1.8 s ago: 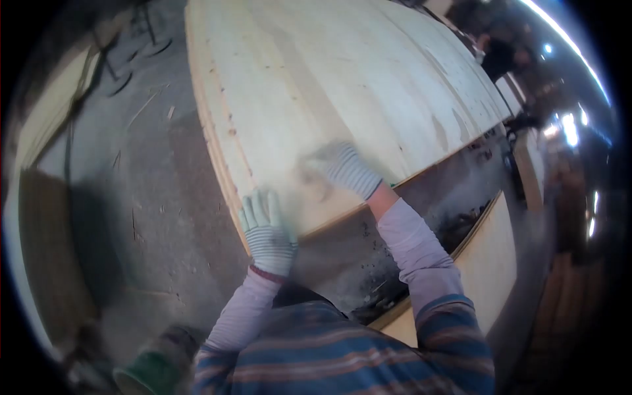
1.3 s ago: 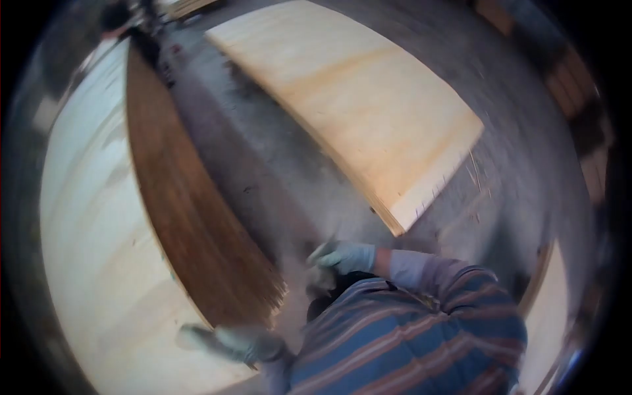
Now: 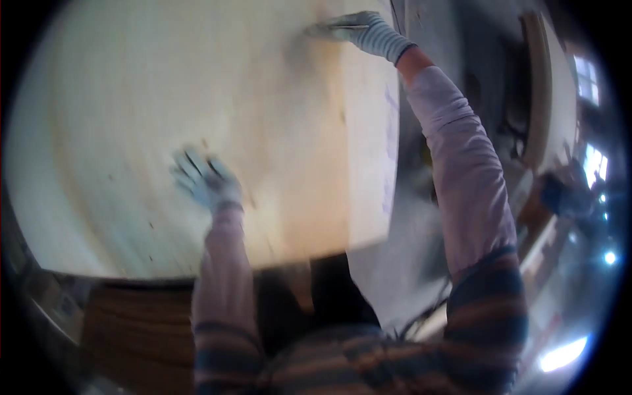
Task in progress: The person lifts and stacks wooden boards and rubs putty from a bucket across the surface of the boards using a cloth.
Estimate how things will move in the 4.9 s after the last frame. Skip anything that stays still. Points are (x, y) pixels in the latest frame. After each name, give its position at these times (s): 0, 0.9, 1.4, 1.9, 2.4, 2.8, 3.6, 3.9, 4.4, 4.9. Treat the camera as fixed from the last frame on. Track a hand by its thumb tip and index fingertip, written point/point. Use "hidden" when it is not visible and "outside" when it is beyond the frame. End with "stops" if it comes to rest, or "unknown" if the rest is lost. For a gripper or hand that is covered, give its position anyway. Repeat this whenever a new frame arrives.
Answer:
putty applicator with a lump of putty: (321, 33) (287, 225) (201, 279) (213, 279) (170, 259) (128, 284) (117, 284) (44, 144) (89, 250) (104, 271)
left hand: (214, 159)/(189, 149) (170, 245)/(154, 237) (164, 252)/(146, 240) (120, 252)/(106, 247) (120, 252)/(105, 245) (116, 259)/(107, 241) (67, 233)/(60, 223) (53, 216)/(46, 211) (56, 214)/(48, 209) (57, 246)/(50, 241)
right hand: (335, 35)/(329, 31) (299, 229)/(292, 219) (210, 287)/(206, 277) (216, 284)/(214, 273) (183, 266)/(170, 258) (132, 291)/(129, 285) (115, 281)/(116, 274) (42, 144)/(43, 137) (94, 257)/(84, 248) (106, 275)/(107, 269)

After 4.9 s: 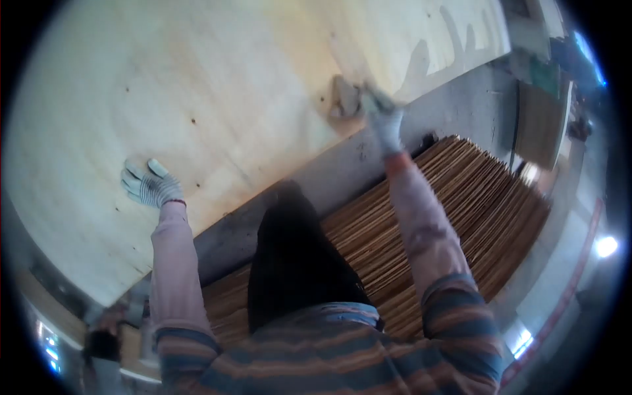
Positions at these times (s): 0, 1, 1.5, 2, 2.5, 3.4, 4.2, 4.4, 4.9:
putty applicator with a lump of putty: (348, 98) (181, 218) (128, 244) (140, 276) (14, 194) (121, 283) (93, 288) (110, 297) (95, 297)
left hand: (153, 156)/(128, 161) (104, 234)/(92, 234) (92, 245)/(81, 240) (91, 248)/(80, 243) (65, 242)/(57, 242) (83, 271)/(73, 268) (79, 284)/(77, 285) (78, 285)/(78, 286) (76, 284)/(78, 279)
right hand: (364, 94)/(364, 84) (188, 226)/(181, 212) (140, 230)/(140, 220) (141, 285)/(129, 278) (24, 158)/(23, 151) (125, 282)/(124, 272) (100, 287)/(96, 282) (112, 305)/(107, 300) (99, 292)/(98, 287)

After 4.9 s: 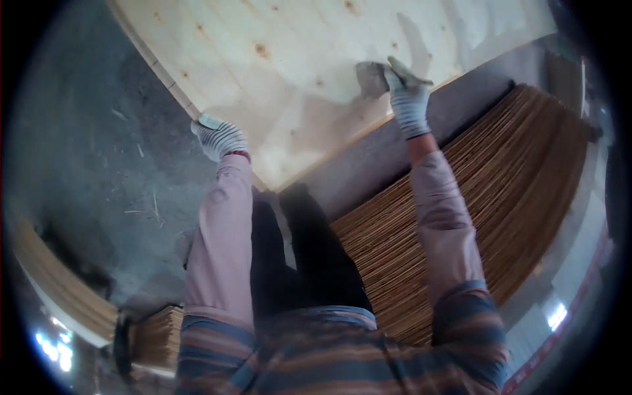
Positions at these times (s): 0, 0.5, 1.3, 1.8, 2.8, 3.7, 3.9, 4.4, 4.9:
pale plywood sheet: (331, 30) (289, 18) (437, 52) hidden hidden (505, 367) (473, 375) (442, 380) (442, 380)
putty applicator with a lump of putty: (375, 78) (258, 214) (298, 250) hidden hidden hidden (280, 392) (251, 361) (256, 343)
left hand: (200, 114)/(198, 121) (214, 117)/(219, 118) (203, 106)/(209, 106) unknown
right hand: (382, 76)/(383, 65) (271, 237)/(272, 227) (297, 278)/(304, 269) outside (438, 331)/(433, 316) (366, 362)/(374, 349) (299, 380)/(303, 369) (242, 343)/(243, 343) (250, 324)/(250, 318)

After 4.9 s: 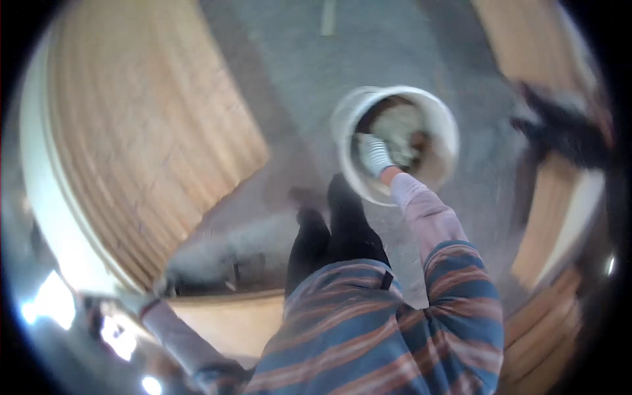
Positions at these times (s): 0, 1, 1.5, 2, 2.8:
putty applicator with a lump of putty: (368, 141) (111, 344) (45, 279) (40, 159) (93, 303)
left hand: (110, 287)/(117, 279) (143, 303)/(131, 297) (95, 289)/(88, 286) (85, 284)/(80, 281) (83, 283)/(80, 280)
right hand: (363, 145)/(361, 141) (115, 379)/(98, 358) (46, 310)/(43, 303) (31, 172)/(31, 165) (92, 303)/(90, 298)

